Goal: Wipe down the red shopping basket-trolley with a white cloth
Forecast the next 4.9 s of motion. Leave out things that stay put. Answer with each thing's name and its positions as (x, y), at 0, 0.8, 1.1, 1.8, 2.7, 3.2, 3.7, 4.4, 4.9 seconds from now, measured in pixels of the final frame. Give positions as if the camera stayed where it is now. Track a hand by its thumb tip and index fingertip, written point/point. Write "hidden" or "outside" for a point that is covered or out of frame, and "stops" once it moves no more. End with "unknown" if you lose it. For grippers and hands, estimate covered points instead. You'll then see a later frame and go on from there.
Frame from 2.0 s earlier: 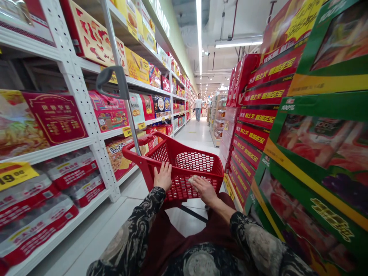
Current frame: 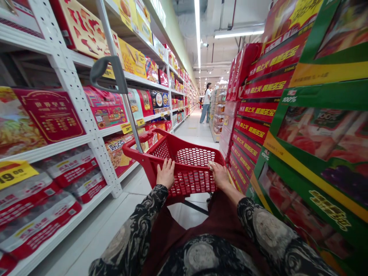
white cloth: (210, 166) (206, 166) (214, 168) (203, 165) (207, 167) (206, 167) (209, 168) (199, 164) (190, 164)
right hand: (212, 168)/(209, 163) (207, 168)/(203, 165) (217, 169)/(212, 166) (205, 168)/(200, 164) (209, 169)/(204, 166) (209, 170)/(204, 166) (212, 170)/(206, 165) (201, 169)/(197, 162) (192, 174)/(188, 160)

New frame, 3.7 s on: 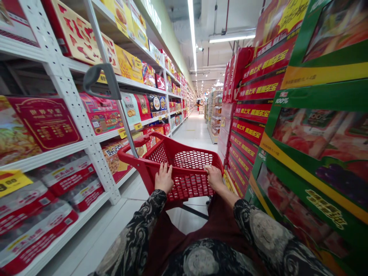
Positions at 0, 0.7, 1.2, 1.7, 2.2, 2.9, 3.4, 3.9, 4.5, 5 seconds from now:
red shopping basket-trolley: (175, 171) (175, 171) (176, 169) (174, 169) (174, 169) (175, 170) (180, 169) (185, 170) (183, 171) (187, 170)
white cloth: (208, 170) (197, 167) (188, 167) (187, 164) (189, 170) (175, 170) (164, 163) (162, 158) (172, 163) (157, 149)
left hand: (171, 179)/(171, 165) (171, 179)/(172, 165) (173, 178)/(173, 165) (191, 178)/(192, 165) (187, 170)/(189, 165) (175, 169)/(178, 167) (163, 163)/(167, 162) (163, 159)/(167, 158) (169, 165)/(175, 164) (152, 156)/(157, 147)
right hand: (210, 173)/(205, 168) (200, 172)/(195, 165) (191, 177)/(186, 163) (191, 177)/(186, 161) (191, 175)/(189, 165) (200, 172)/(197, 175) (207, 168)/(204, 171) (209, 166)/(204, 165) (200, 167)/(200, 169) (209, 165)/(209, 167)

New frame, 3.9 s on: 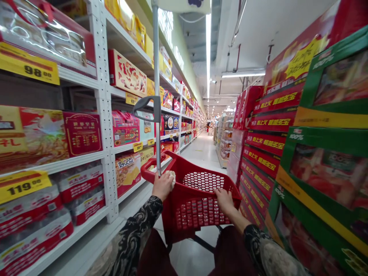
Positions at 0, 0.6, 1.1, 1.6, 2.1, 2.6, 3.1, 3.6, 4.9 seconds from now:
white cloth: (172, 179) (180, 185) (169, 169) (177, 167) (160, 121) (157, 158) (158, 162) (156, 165) (165, 205)
left hand: (173, 179)/(176, 179) (178, 188)/(183, 186) (163, 175)/(169, 167) (179, 171)/(180, 165) unknown
right hand: (219, 195)/(213, 192) (209, 194)/(209, 196) (218, 193)/(218, 195) (173, 174)/(175, 165) (167, 130)/(161, 118) (161, 164)/(155, 160) (162, 169)/(157, 164) (162, 170)/(156, 165) (169, 209)/(165, 206)

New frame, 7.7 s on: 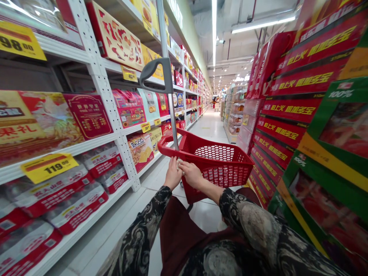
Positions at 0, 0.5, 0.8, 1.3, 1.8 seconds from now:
white cloth: (179, 164) (175, 158) (171, 145) (168, 140) hidden
left hand: (180, 167)/(176, 156) (175, 156)/(179, 153) (174, 153)/(174, 147) (170, 161)/(164, 149) (172, 154)/(168, 140)
right hand: (184, 171)/(177, 167) (178, 170)/(175, 157) (177, 151)/(171, 143) (173, 146)/(167, 142) (172, 126)/(165, 120)

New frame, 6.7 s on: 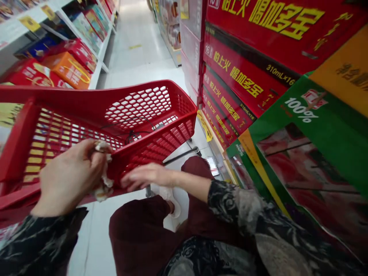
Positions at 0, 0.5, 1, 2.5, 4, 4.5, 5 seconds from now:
red shopping basket-trolley: hidden hidden (111, 129) (92, 163) (73, 143) (69, 152) (78, 143)
white cloth: hidden hidden (122, 147) (142, 135) outside (101, 126) (126, 102)
right hand: (141, 175)/(139, 174) (139, 196)/(141, 196) (146, 195)/(143, 195) (145, 131)/(131, 126) outside (115, 135)/(85, 125) (122, 109)/(121, 116)

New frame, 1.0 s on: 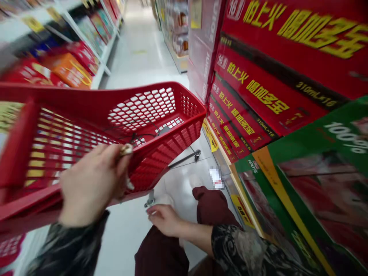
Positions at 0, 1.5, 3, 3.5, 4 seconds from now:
red shopping basket-trolley: (115, 142) (98, 206) (75, 185) (69, 196) (84, 187)
white cloth: (127, 163) (151, 151) hidden (119, 167) (148, 127)
left hand: (121, 167)/(118, 162) outside (74, 259)/(50, 231) (140, 201)/(122, 179) (123, 200)/(104, 156)
right hand: (150, 216)/(146, 214) (155, 147)/(139, 140) unknown

